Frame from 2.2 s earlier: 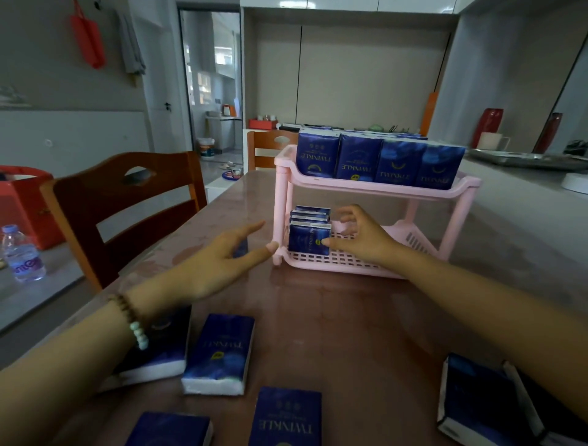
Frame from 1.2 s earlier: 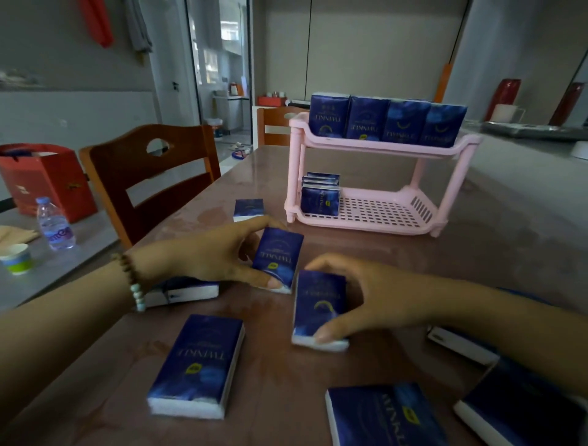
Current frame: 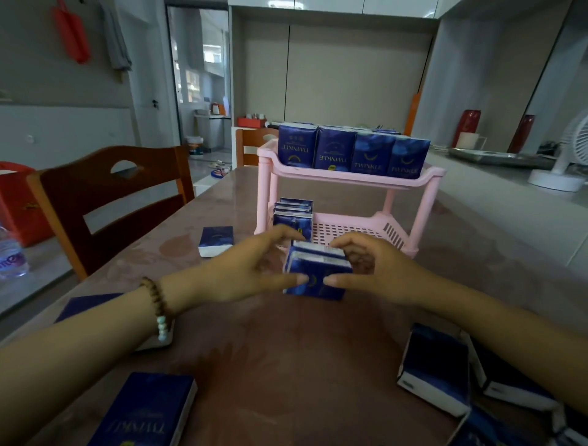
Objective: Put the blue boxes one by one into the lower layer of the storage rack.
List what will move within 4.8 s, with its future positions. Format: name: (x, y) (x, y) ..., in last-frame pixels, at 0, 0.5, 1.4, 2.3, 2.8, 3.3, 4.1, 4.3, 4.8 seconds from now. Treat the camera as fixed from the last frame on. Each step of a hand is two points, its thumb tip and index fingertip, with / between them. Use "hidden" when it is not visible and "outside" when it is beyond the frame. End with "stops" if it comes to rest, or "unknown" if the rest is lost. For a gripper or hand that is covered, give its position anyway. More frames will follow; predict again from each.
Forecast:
blue tissue pack: (318, 251) (306, 212) (295, 222) stops
blue tissue pack: (316, 276) (304, 230) (297, 237) stops
blue tissue pack: (217, 240) (217, 240) (217, 240) (218, 246) (260, 302) (272, 303) (321, 281) (324, 295) (335, 273)
blue tissue pack: (158, 336) (158, 336) (158, 336) (158, 336) (158, 336) (180, 309) (296, 257) (309, 265) (330, 248)
left hand: (305, 276)/(309, 241) (283, 243)/(266, 195) (296, 242)/(294, 210) (276, 235)/(263, 203) unknown
right hand: (326, 282)/(324, 252) (309, 232)/(313, 217) (286, 194)/(299, 199) (294, 194)/(308, 190) (263, 271)/(265, 237) (262, 324)/(253, 280) (319, 280)/(318, 248) (328, 300)/(317, 253) (332, 280)/(329, 248)

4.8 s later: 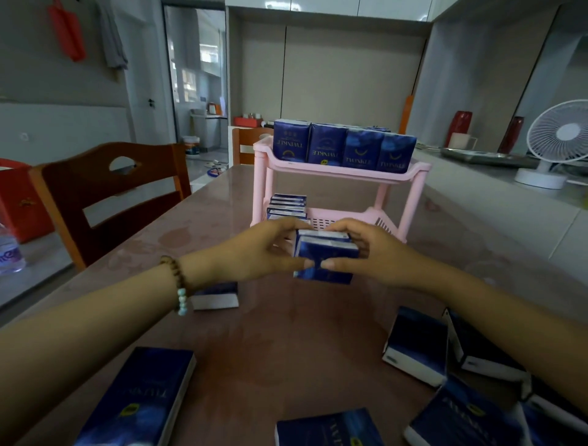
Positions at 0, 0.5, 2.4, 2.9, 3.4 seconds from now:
blue tissue pack: (326, 261) (339, 212) (323, 214) stops
blue tissue pack: (322, 237) (340, 196) (325, 200) stops
blue tissue pack: (215, 295) (215, 295) (215, 286) (234, 261) (274, 274)
blue tissue pack: (140, 400) (140, 400) (140, 400) (153, 334) (253, 257)
left hand: (309, 262)/(316, 231) (306, 238)/(311, 211) unknown
right hand: (323, 266)/(321, 238) (336, 212)/(338, 195) (211, 279)/(221, 254) (240, 265)/(243, 237) (278, 263)/(283, 245)

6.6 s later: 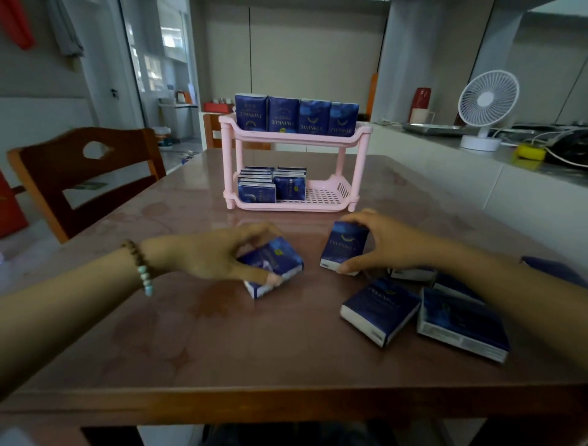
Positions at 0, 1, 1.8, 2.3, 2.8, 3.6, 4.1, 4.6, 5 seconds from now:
blue tissue pack: (271, 265) (263, 220) (308, 162) (292, 178) stops
blue tissue pack: (345, 246) (288, 230) (307, 180) (292, 194) stops
blue tissue pack: (413, 272) (413, 272) (413, 272) (413, 272) (413, 272) (413, 272) (330, 236) (263, 231) (259, 227)
blue tissue pack: (379, 310) (379, 310) (379, 310) (379, 310) (379, 310) (379, 310) (292, 297) (226, 289) (226, 289)
blue tissue pack: (462, 323) (462, 323) (462, 323) (462, 323) (462, 323) (462, 323) (362, 281) (294, 267) (293, 276)
blue tissue pack: (458, 288) (458, 288) (458, 288) (458, 288) (458, 288) (458, 288) (358, 249) (292, 236) (288, 255)
blue tissue pack: hidden hidden hidden hidden hidden (510, 274) (402, 251) (328, 235) (328, 240)
blue tissue pack: hidden hidden hidden hidden hidden (561, 278) (434, 267) (364, 246) (366, 245)
left hand: (272, 279)/(286, 242) (274, 240)/(270, 206) (278, 205)/(272, 178) (273, 206)/(269, 178) (285, 202)/(281, 174) (452, 333)/(470, 264) (361, 291)/(367, 241) (297, 253)/(307, 224) (332, 242)/(323, 235)
right hand: (336, 264)/(333, 222) (292, 232)/(289, 203) (311, 179)/(317, 163) (295, 195)/(298, 179) (310, 193)/(310, 170) (540, 279)/(503, 249) (400, 287)/(387, 240) (341, 218)/(333, 208) (368, 247)/(361, 234)

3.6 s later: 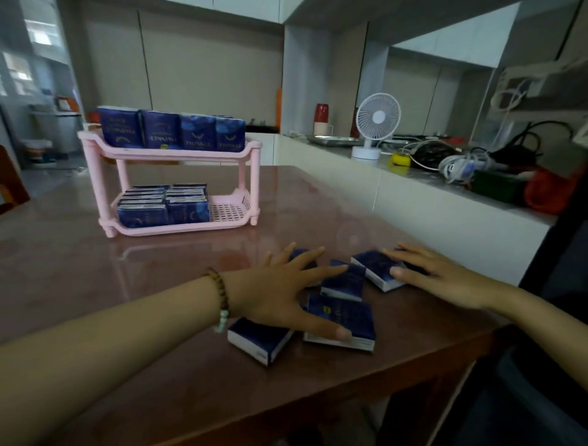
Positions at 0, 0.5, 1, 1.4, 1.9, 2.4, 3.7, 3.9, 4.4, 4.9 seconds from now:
blue tissue pack: (302, 259) (225, 255) (147, 260) (143, 255) stops
blue tissue pack: (262, 337) (183, 330) (106, 332) stops
blue tissue pack: (342, 321) (260, 296) (185, 295) (185, 308) stops
blue tissue pack: (344, 280) (253, 264) (181, 261) (184, 280) stops
blue tissue pack: (378, 269) (288, 262) (216, 256) (224, 259) (229, 230) (237, 232) (227, 188) (224, 188) stops
blue tissue pack: (413, 266) (319, 272) (260, 261) (264, 260) (250, 245) (242, 255) (228, 201) (226, 202) (224, 201) (222, 195)
left hand: (334, 333)/(347, 264) (251, 309)/(260, 255) (176, 282)/(196, 246) (226, 261)/(218, 255) (242, 246)/(233, 225) (237, 257)/(236, 234) (226, 198)/(219, 186) (223, 199)/(217, 188) (222, 198)/(216, 186) (203, 197)/(201, 185)
right hand: (394, 270)/(374, 247) (285, 299)/(278, 252) (231, 235)/(226, 225) (261, 262)/(257, 248) (250, 246)/(245, 219) (248, 252)/(247, 237) (236, 234)/(232, 204) (235, 235)/(233, 205) (236, 236)/(234, 205) (240, 225)/(234, 203)

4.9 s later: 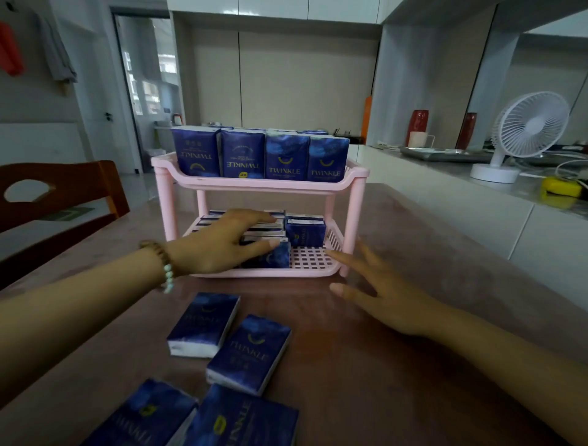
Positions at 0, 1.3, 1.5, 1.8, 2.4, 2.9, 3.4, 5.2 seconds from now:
blue tissue pack: (204, 324) (215, 319) (232, 310) (242, 310) (296, 203) (313, 218) (307, 222) (297, 233)
blue tissue pack: (142, 417) (142, 417) (142, 417) (142, 417) (142, 417) hidden hidden (212, 307)
blue tissue pack: (243, 420) (243, 420) (243, 420) (243, 420) (243, 420) hidden hidden (288, 329)
blue tissue pack: (250, 353) (252, 327) (254, 339) (246, 348) (303, 228) (312, 239) (307, 242) (298, 254)
left hand: (284, 241)/(282, 220) (228, 317)/(246, 293) (242, 344)/(246, 304) (240, 348)/(249, 314) (298, 221)/(300, 209) (314, 231)/(312, 222) (308, 237)/(302, 215) (227, 348)/(220, 286)
right hand: (330, 287)/(323, 249) (255, 331)/(273, 309) (261, 319)/(270, 285) (265, 334)/(269, 306) (335, 285)/(332, 241) (331, 291)/(336, 240) (330, 294)/(334, 241) (283, 335)/(282, 309)

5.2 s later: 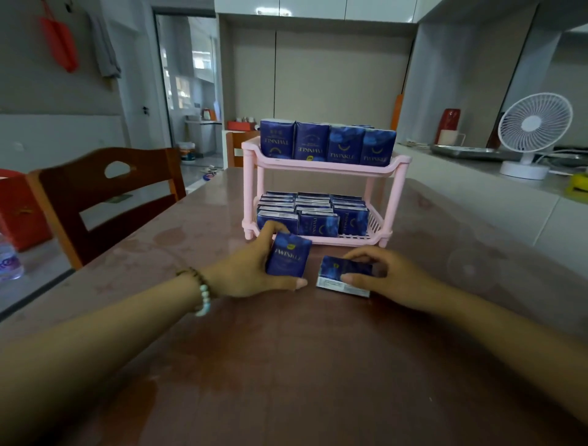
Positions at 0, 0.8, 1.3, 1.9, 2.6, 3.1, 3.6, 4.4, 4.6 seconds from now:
blue tissue pack: (288, 256) (307, 252) (332, 261) (335, 251) (366, 190) (356, 212) (354, 213) hidden hidden
blue tissue pack: (345, 276) (340, 268) (340, 287) (335, 276) (366, 209) (357, 228) stops
left hand: (301, 283)/(292, 241) (321, 253)/(327, 249) (318, 282)/(319, 255) (334, 277)/(336, 255) (365, 206)/(363, 195) (353, 231)/(346, 195) (342, 225)/(340, 196) (296, 228)/(292, 221) (302, 225)/(300, 207)
right hand: (341, 278)/(339, 262) (346, 272)/(344, 240) (344, 294)/(334, 256) (356, 263)/(356, 236) (390, 241)/(389, 206) (384, 235)/(400, 205) (368, 221)/(375, 203) (314, 190)/(317, 188) (317, 195)/(318, 195)

